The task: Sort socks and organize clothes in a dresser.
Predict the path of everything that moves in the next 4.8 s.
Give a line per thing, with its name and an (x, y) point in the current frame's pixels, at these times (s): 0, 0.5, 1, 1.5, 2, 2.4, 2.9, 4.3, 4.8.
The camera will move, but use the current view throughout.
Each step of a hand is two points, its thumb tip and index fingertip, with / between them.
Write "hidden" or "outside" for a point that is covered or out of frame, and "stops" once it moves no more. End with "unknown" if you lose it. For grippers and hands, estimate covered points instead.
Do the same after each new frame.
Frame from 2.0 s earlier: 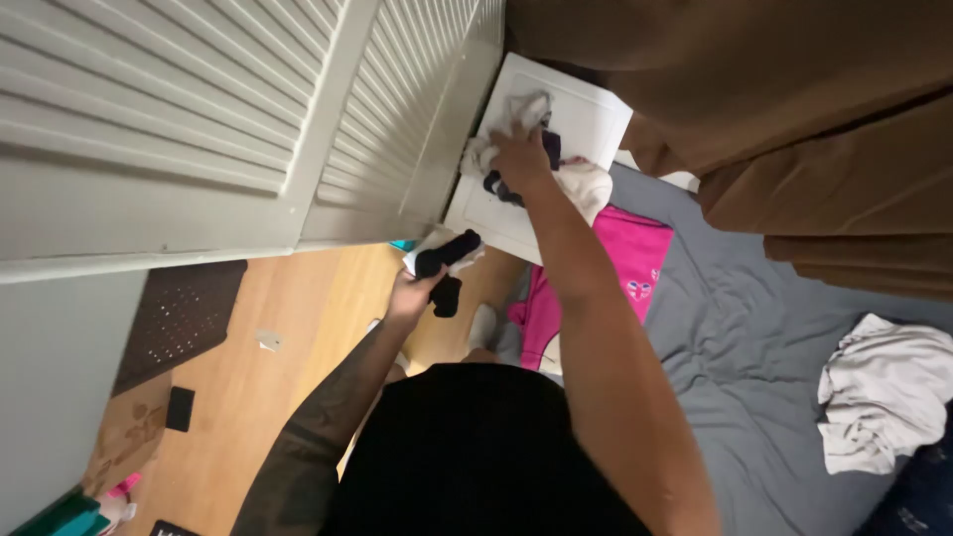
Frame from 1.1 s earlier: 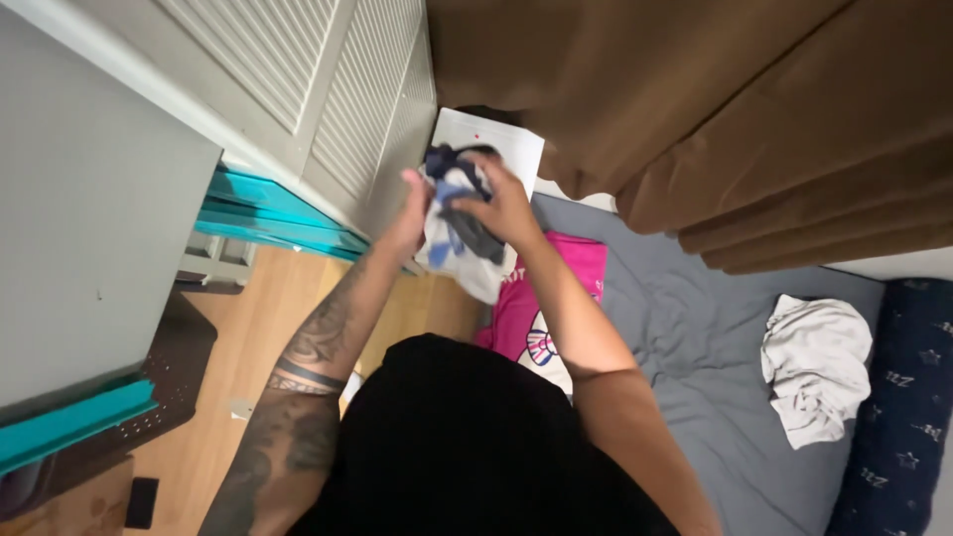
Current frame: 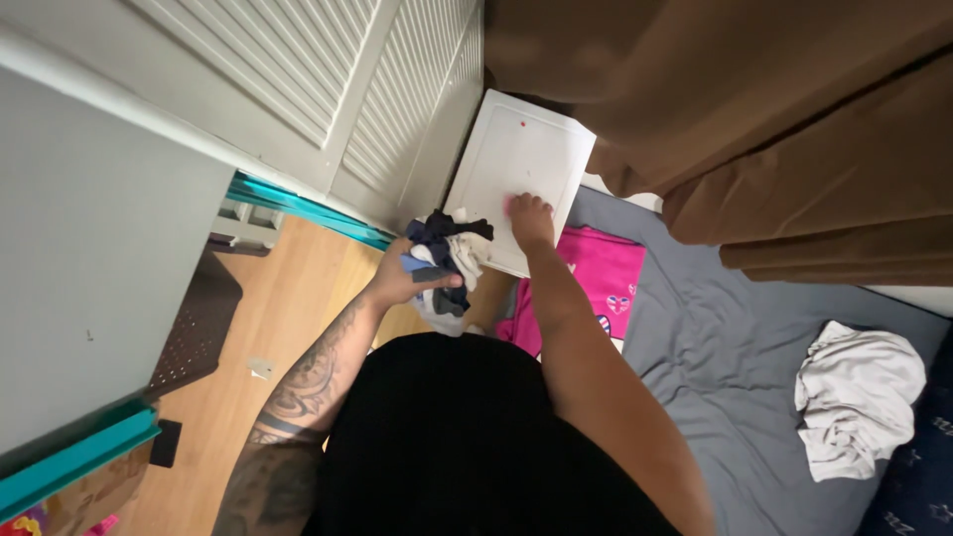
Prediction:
navy blue underwear: (438, 238) (470, 246) (449, 248) (430, 248) (468, 202) (462, 218) (460, 224) (518, 188) (574, 200)
small pink sock: (511, 205) (499, 201) (526, 201) (495, 183) (506, 180) (514, 178) (522, 176) hidden hidden
left hand: (458, 284)/(457, 249) (480, 280)/(481, 249) (453, 257)/(482, 228) (412, 226)/(445, 203) (455, 186)/(469, 186) (450, 196)/(466, 194) (442, 199)/(459, 197) (487, 214)/(470, 200) (550, 218)/(537, 183)
right hand: (518, 211)/(517, 200) (509, 225)/(508, 216) (533, 224)/(532, 189) (490, 232)/(498, 215) (512, 192)/(513, 185) (542, 193)/(528, 178) (567, 186)/(531, 172) (539, 157)/(542, 162) (617, 177)/(611, 179)

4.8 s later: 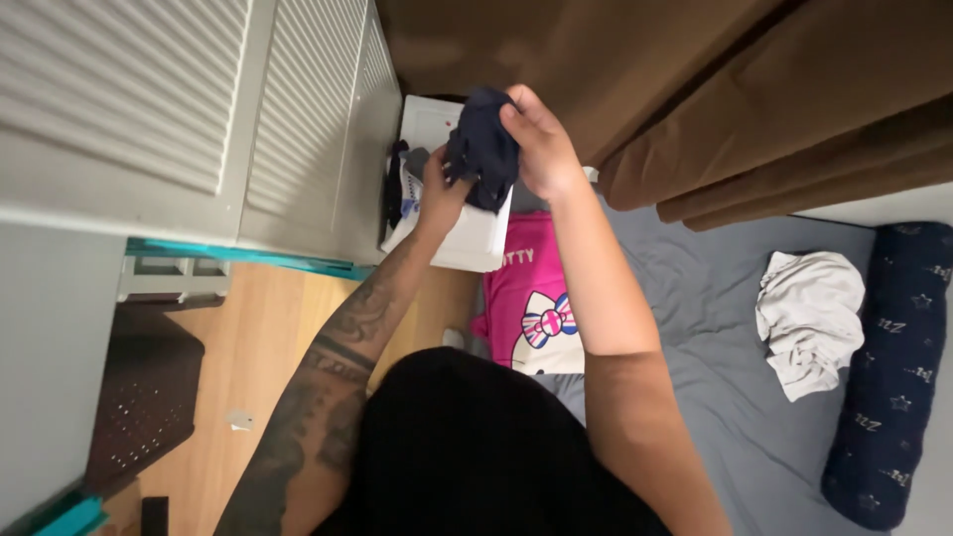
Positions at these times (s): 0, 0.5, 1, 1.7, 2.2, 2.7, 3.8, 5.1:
navy blue underwear: (484, 146) (497, 177) (452, 173) (456, 193) (452, 179) (447, 203) (435, 213) (418, 223)
left hand: (474, 174)/(453, 144) (404, 175)/(404, 154) (411, 142)/(465, 142) (429, 155)/(453, 169) (421, 162)/(418, 145) (412, 179)/(431, 178) (404, 172)/(417, 167) (410, 209)/(408, 197)
right hand: (504, 105)/(501, 110) (589, 167)/(592, 138) (487, 265)/(472, 228) (452, 236)/(449, 219) (466, 220)/(470, 205) (479, 188)/(458, 180) (451, 187)/(431, 179) (420, 204)/(428, 196)

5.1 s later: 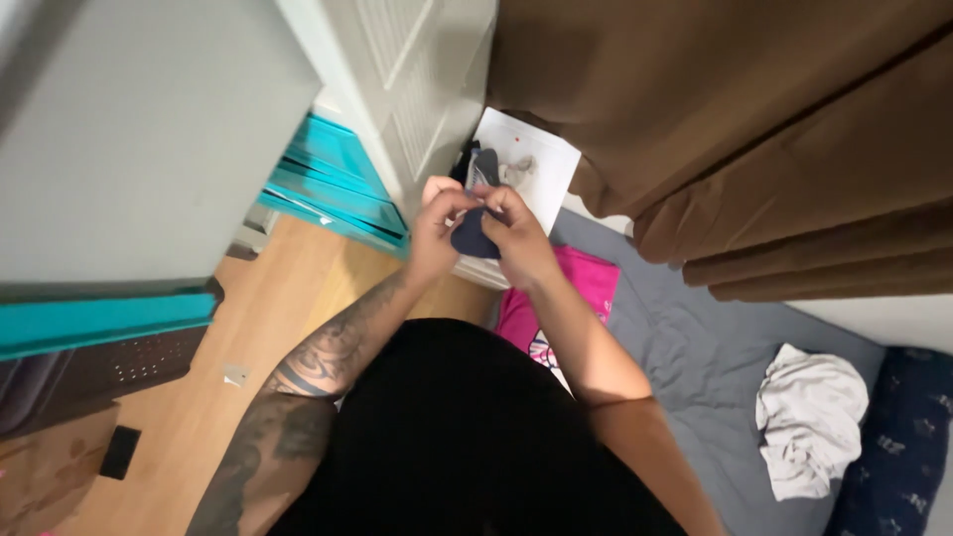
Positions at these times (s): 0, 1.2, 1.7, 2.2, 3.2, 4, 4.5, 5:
teal dresser drawer: (104, 323) (222, 64) (241, 75) (137, 460) stops
white and gray ankle sock: (487, 165) (487, 165) (487, 165) (487, 165) (569, 223) (566, 231) (589, 246) (470, 274)
left hand: (472, 219)/(475, 207) (322, 43)/(294, 47) (282, 58)/(305, 49) (535, 278)/(533, 274) (466, 219)/(465, 215) (482, 268)/(478, 235) (499, 242)/(485, 242) (462, 284)/(472, 292)
right hand: (481, 218)/(491, 212) outside unknown

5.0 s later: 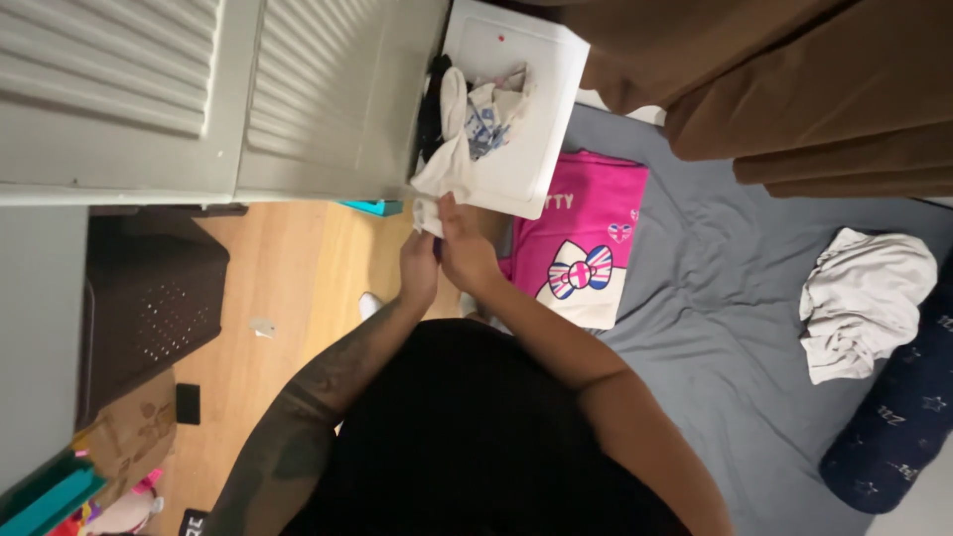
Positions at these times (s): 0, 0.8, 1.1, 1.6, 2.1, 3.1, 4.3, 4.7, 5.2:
white and gray ankle sock: (427, 219) (411, 241) (435, 239) hidden hidden hidden hidden hidden hidden
plain cream sock: (450, 134) (438, 135) (471, 138) (491, 180) (495, 173) (517, 102) (440, 208) (428, 134) (450, 57)
white sock with blue print: (485, 127) (485, 127) (485, 127) (485, 127) hidden hidden (509, 93) (585, 35) (483, 32)
left hand: (429, 224)/(443, 230) (394, 237)/(398, 231) (405, 225)/(416, 216) (458, 194)/(471, 174) (477, 161)/(496, 145) (480, 45)/(500, 20) (421, 201)/(420, 172) (418, 127)/(414, 97) (475, 57)/(499, 19)
right hand: (444, 243)/(447, 194) (440, 121)/(454, 117) (503, 121)/(487, 96) (499, 187)/(526, 168) (503, 222)/(501, 202) (518, 51)/(518, 32) (518, 85)/(521, 79) (591, 34)/(608, 7) (489, 114)/(499, 49)

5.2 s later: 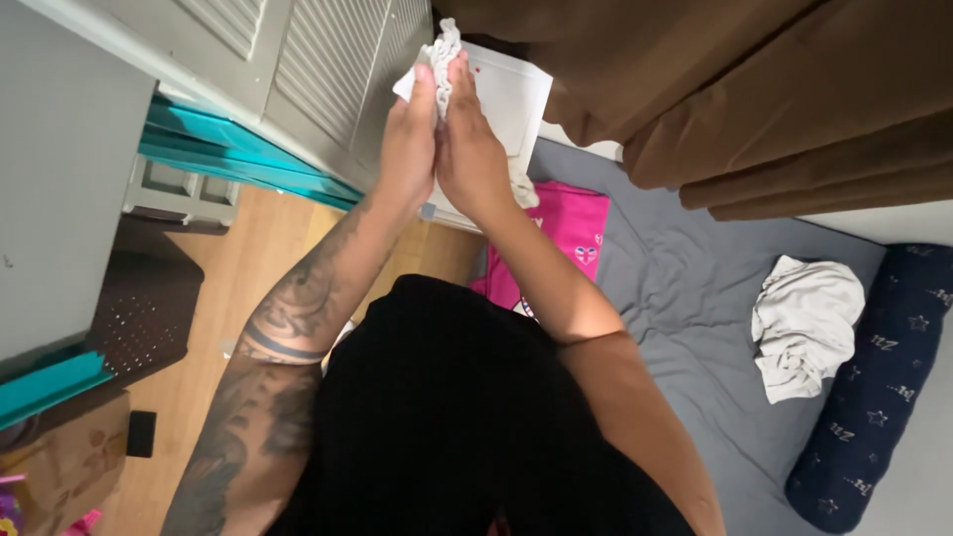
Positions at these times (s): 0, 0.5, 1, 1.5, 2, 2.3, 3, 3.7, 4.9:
white sock with blue print: (444, 67) (444, 84) (425, 59) (423, 51) (478, 157) (439, 241) (386, 251) (528, 218) (407, 223)
off-white sock: (521, 186) (503, 188) (490, 190) (560, 160) (505, 129) (437, 214) (362, 229) (530, 207) (397, 215)
black sock: hidden hidden hidden hidden hidden (422, 146) (412, 153) (533, 149) (401, 187)
black sock: (419, 134) (419, 134) (419, 134) (419, 134) (419, 134) (419, 134) (419, 134) (419, 134) (441, 101)
left hand: (434, 79)/(453, 55) (411, 6)/(429, 6) outside outside (486, 109)/(490, 93) (449, 232)/(447, 206) (384, 239)/(372, 217) (529, 220)/(540, 192) (413, 229)/(403, 196)
right hand: (447, 126)/(453, 75) (446, 188)/(519, 81) (493, 201)/(485, 179) (602, 196)/(601, 179) (485, 137)/(504, 98) (454, 224)/(441, 189) (416, 154)/(428, 152) (550, 140)/(549, 125) (437, 141)/(437, 115)

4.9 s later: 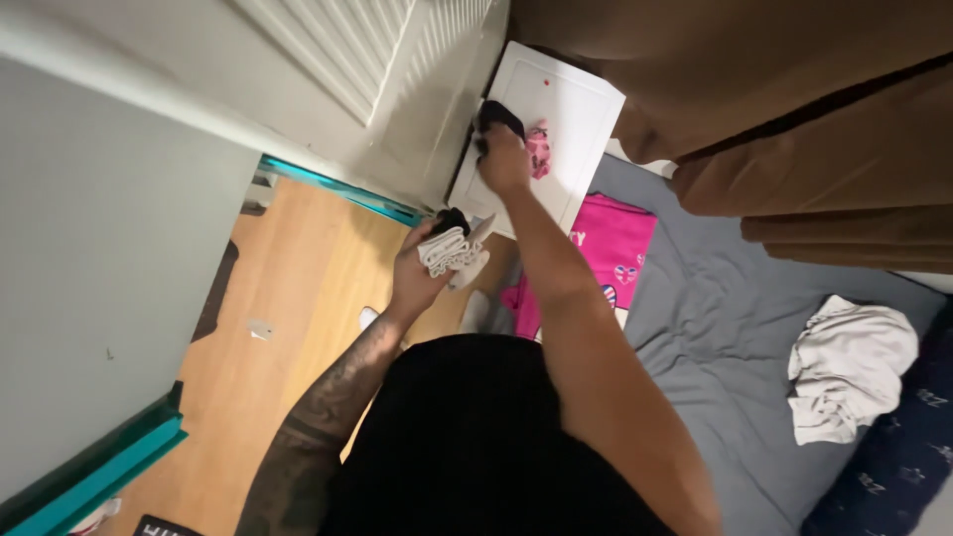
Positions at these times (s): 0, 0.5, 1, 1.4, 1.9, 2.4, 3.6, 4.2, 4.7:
white sock with blue print: (453, 259) (496, 260) (525, 205) (491, 153) (488, 263) (467, 250) (367, 249) (377, 229) (467, 265)
off-white sock: (444, 250) (524, 240) (512, 154) (525, 161) (530, 301) (529, 210) hidden hidden hidden
black sock: (451, 222) (522, 204) (507, 232) (494, 257) (474, 293) hidden hidden hidden hidden
black sock: (497, 119) (630, 127) (638, 220) (528, 234) (529, 249) (503, 247) (417, 271) (413, 262) (435, 192)
black sock: hidden hidden hidden hidden (536, 223) (607, 179) (427, 254) (430, 248) (438, 179)
light gray sock: (519, 176) (519, 176) (519, 176) (519, 176) (519, 176) (519, 176) (519, 176) (462, 136) (515, 283)
left hand: (457, 264)/(452, 230) (469, 237)/(467, 191) (527, 168)/(524, 142) (517, 231)/(497, 172) (491, 271)/(509, 245) (480, 185)/(471, 153) (397, 274)/(384, 237) (409, 250)/(405, 227) (460, 213)/(469, 191)
right hand: (488, 160)/(491, 133) (615, 116)/(635, 97) (588, 186)/(614, 182) (507, 270)/(493, 210) (527, 243)/(529, 210) (654, 170)/(622, 128) (479, 180)/(488, 165) (471, 150)/(464, 144) (496, 256)/(480, 215)

